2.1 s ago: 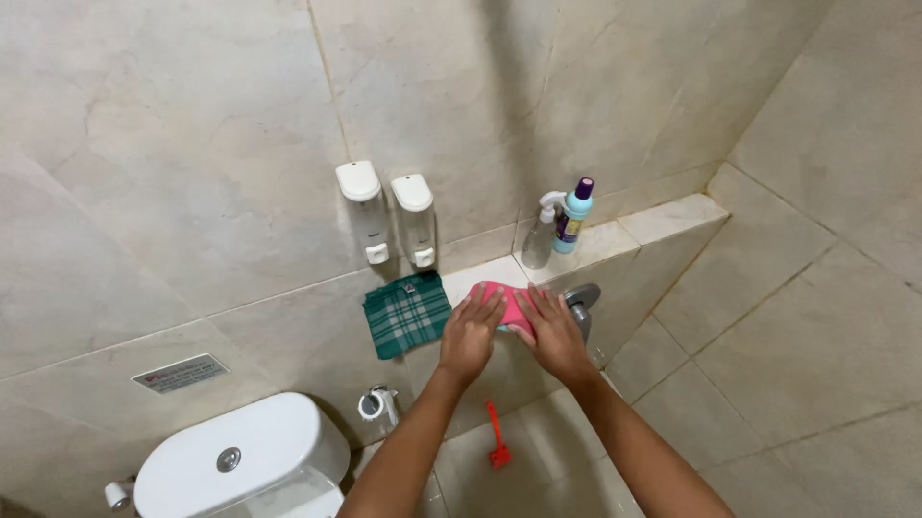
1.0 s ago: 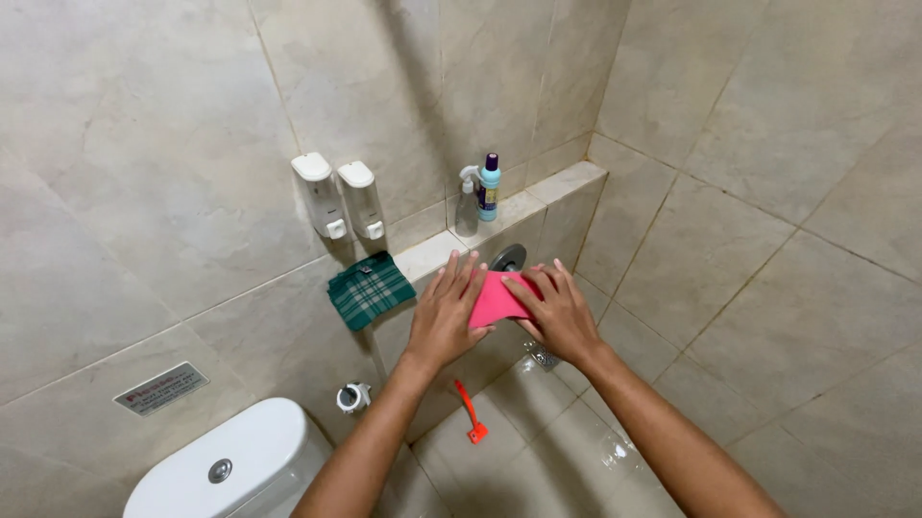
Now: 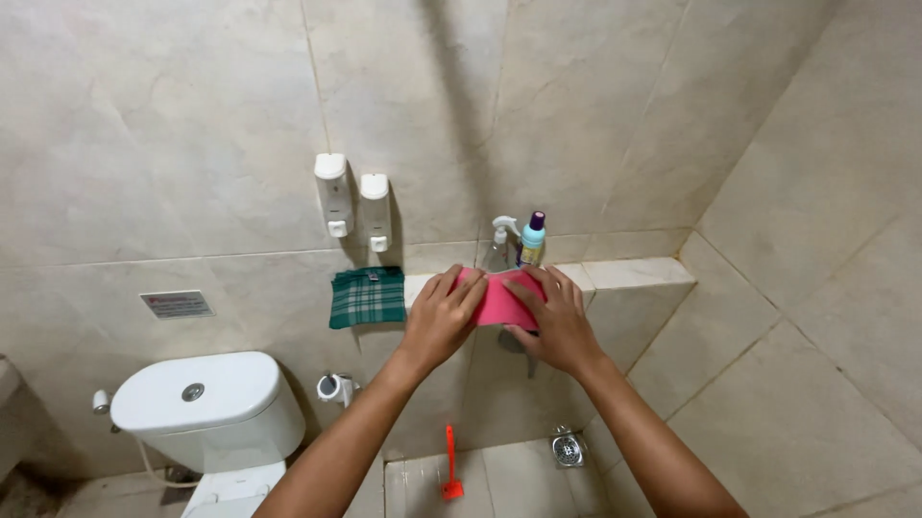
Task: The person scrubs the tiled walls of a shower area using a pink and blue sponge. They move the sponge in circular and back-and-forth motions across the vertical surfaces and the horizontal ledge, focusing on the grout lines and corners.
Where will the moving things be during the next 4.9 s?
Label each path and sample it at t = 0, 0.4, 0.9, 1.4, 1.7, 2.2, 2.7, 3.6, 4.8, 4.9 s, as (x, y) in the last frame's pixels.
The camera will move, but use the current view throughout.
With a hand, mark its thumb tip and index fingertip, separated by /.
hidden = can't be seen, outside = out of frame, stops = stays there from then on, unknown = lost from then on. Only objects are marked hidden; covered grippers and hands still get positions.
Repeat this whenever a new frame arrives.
pink and blue sponge: (501, 298) (474, 253) (448, 190) (454, 185) (454, 97) (451, 34) (464, 174) (527, 74) (607, 99) (597, 122)
left hand: (470, 312)/(483, 277) (451, 282)/(457, 231) (428, 215)/(432, 178) (427, 215)/(437, 177) (416, 122)/(426, 76) (409, 58)/(424, 7) (446, 199)/(449, 166) (492, 95)/(515, 54) (578, 119)/(601, 86) (573, 143)/(593, 111)
right hand: (510, 329)/(508, 280) (489, 275)/(478, 237) (468, 218)/(460, 179) (473, 201)/(462, 175) (469, 115)/(461, 84) (469, 68)/(459, 15) (485, 194)/(468, 168) (542, 108)/(534, 65) (616, 129)/(614, 92) (608, 152)/(605, 117)

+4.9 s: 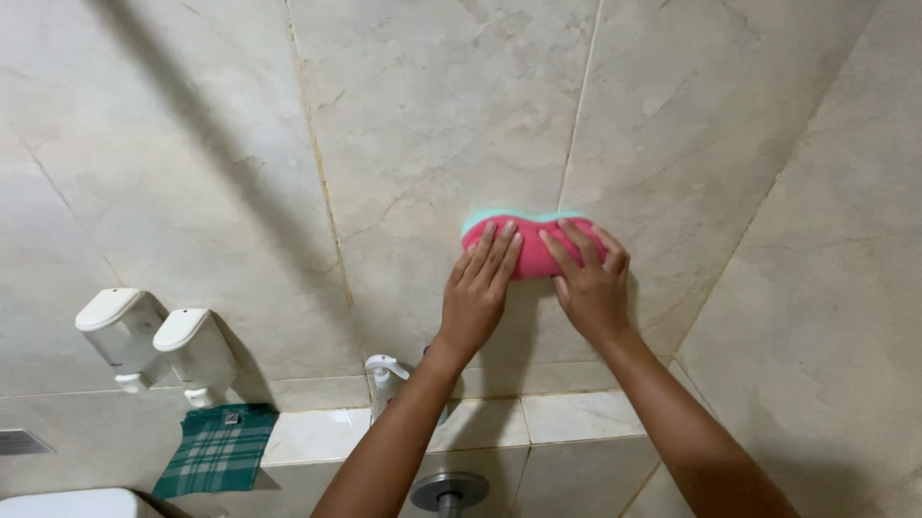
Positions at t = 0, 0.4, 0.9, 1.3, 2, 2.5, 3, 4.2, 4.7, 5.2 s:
pink and blue sponge: (532, 243) (532, 326) (653, 199) (708, 190) (632, 309) (579, 230) (551, 343) (604, 375) (617, 290) (536, 357)
left hand: (496, 271)/(517, 233) (507, 356)/(521, 321) (606, 226)/(641, 182) (666, 217)/(708, 174) (599, 335)/(628, 302) (534, 257)/(566, 219) (523, 375)/(544, 340) (580, 404)/(602, 373) (575, 314)/(603, 279) (502, 383)/(524, 348)
right hand: (558, 277)/(543, 237) (554, 354)/(541, 318) (674, 228)/(667, 182) (723, 226)/(731, 174) (647, 339)/(651, 299) (596, 264)/(593, 219) (573, 369)/(563, 336) (619, 403)/(620, 369) (635, 316)/(637, 276) (557, 383)/(544, 348)

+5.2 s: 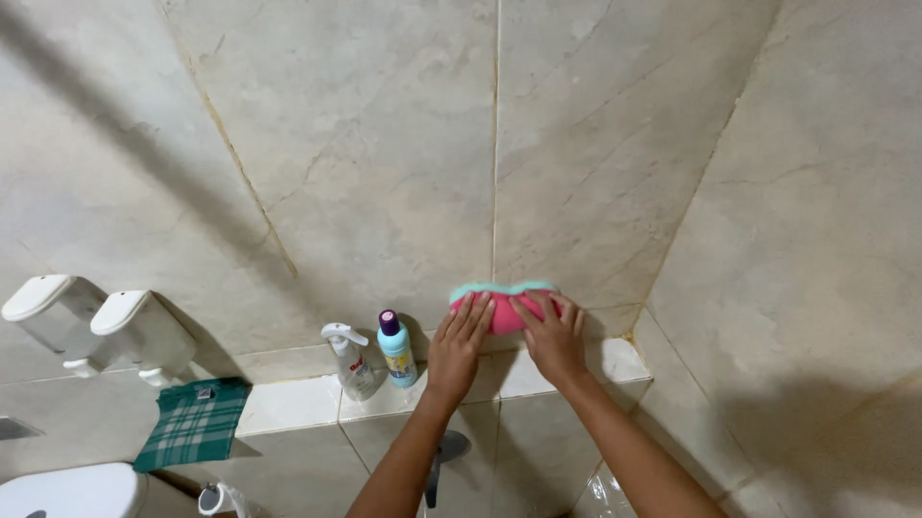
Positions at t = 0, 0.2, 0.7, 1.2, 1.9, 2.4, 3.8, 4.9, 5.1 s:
pink and blue sponge: (504, 308) (497, 325) (435, 242) (394, 270) (269, 247) (250, 297) (45, 147) (210, 125) (262, 188)
left hand: (470, 335)/(490, 299) (460, 351)/(480, 314) (391, 272)/(404, 233) (353, 296)/(363, 263) (214, 275)/(227, 238) (220, 330)/(215, 293) outside (160, 148)/(150, 99) (224, 211)/(217, 173)
right hand: (527, 333)/(512, 299) (516, 345)/(504, 313) (462, 266)/(443, 232) (422, 292)/(397, 264) (307, 274)/(274, 239) (284, 316)/(252, 287) (119, 180)/(34, 123) (286, 168)/(230, 105) (329, 226)/(283, 175)

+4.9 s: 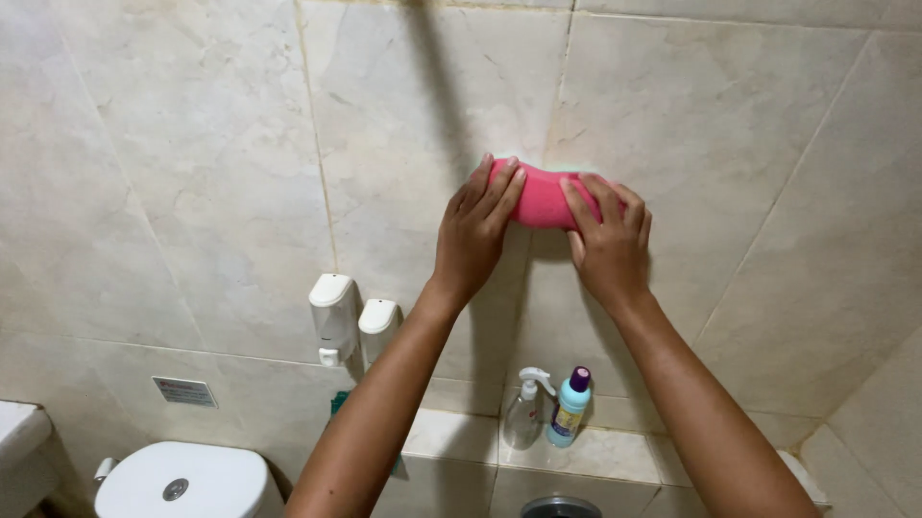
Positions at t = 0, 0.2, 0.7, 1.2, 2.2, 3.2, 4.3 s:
pink and blue sponge: (542, 196) (548, 248) (638, 279) (874, 170) (885, 200) (846, 234) (735, 134)
left hand: (503, 209)/(519, 173) (518, 262)/(532, 232) (595, 297)/(624, 264) (805, 193)/(869, 143) (830, 220)/(883, 176) (790, 256)/(840, 215) (664, 152)/(718, 103)
right hand: (572, 235)/(563, 183) (578, 288)/(567, 240) (668, 311)/(659, 270) (893, 208)/(916, 149) (897, 234)/outside (856, 269)/(886, 222) (743, 176)/(766, 117)

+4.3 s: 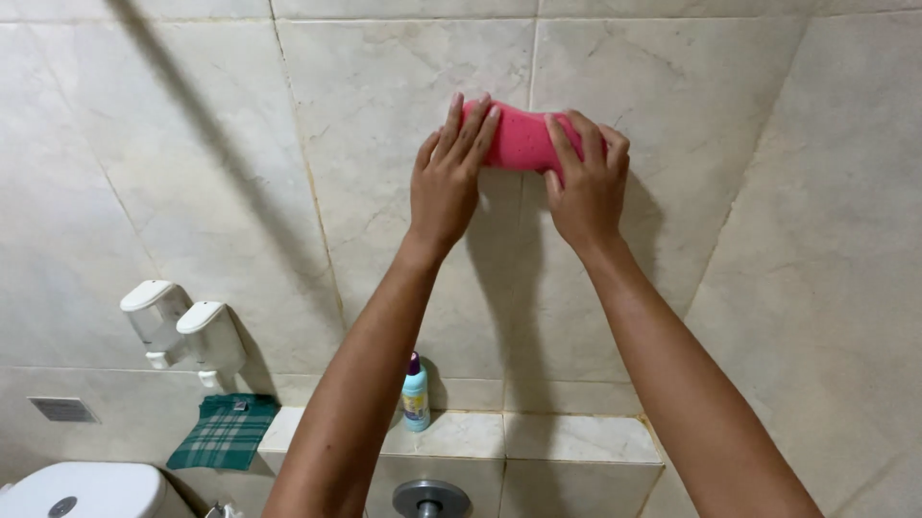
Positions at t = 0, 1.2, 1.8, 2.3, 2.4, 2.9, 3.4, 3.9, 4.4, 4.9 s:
pink and blue sponge: (524, 140) (395, 184) (350, 308) (261, 209) (259, 239) (282, 254) (338, 302) (436, 272) (499, 353) (522, 372)
left hand: (463, 160)/(494, 110) (345, 207)/(364, 166) (323, 331)/(320, 291) (214, 228)/(220, 189) (220, 258)/(226, 223) (245, 273)/(249, 241) (309, 319)/(318, 289) (399, 290)/(415, 257) (468, 376)/(482, 338) (488, 390)/(504, 358)
right hand: (549, 179)/(548, 122) (432, 216)/(415, 160) (379, 332)/(354, 293) (292, 235)/(264, 189) (295, 267)/(269, 225) (312, 273)/(287, 244) (367, 322)/(347, 291) (469, 302)/(449, 264) (528, 376)/(511, 343) (554, 388)/(537, 360)

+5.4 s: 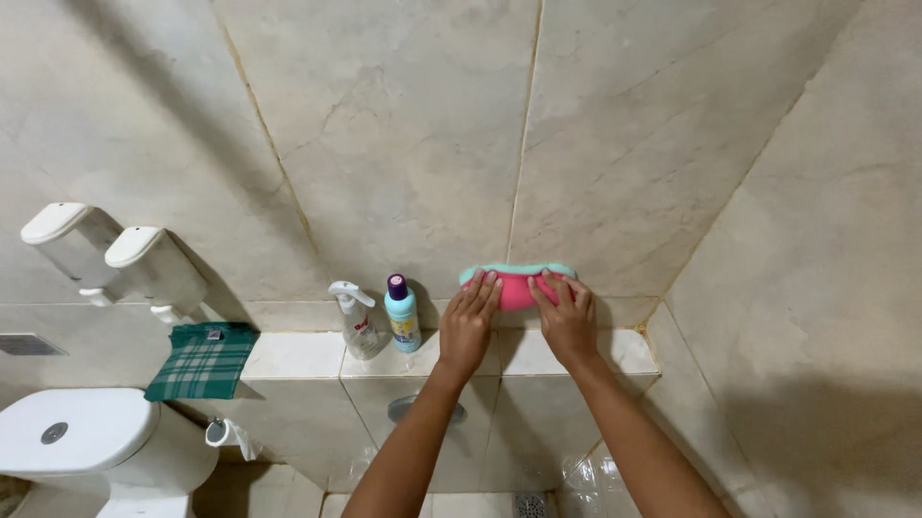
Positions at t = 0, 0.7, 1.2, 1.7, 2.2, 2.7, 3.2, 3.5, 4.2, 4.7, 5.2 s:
pink and blue sponge: (517, 286) (537, 321) (541, 327) (539, 323) (530, 318) (535, 320) (541, 313) (554, 320) (609, 328) (650, 268) (650, 159)
left hand: (483, 307)/(499, 277) (508, 339)/(519, 311) (517, 343)/(524, 315) (530, 341)/(532, 314) (522, 340)/(526, 315) (524, 342)/(529, 318) (529, 334)/(533, 310) (548, 342)/(549, 314) (590, 354)/(599, 325) (611, 290)/(631, 261) (605, 186)/(630, 135)
right hand: (542, 303)/(529, 278) (561, 333)/(549, 310) (556, 348)/(554, 317) (541, 340)/(549, 313) (537, 335)/(540, 313) (539, 337)/(546, 314) (549, 331)/(550, 309) (569, 333)/(568, 319) (623, 348)/(626, 322) (663, 276)/(669, 257) (659, 194)/(684, 144)

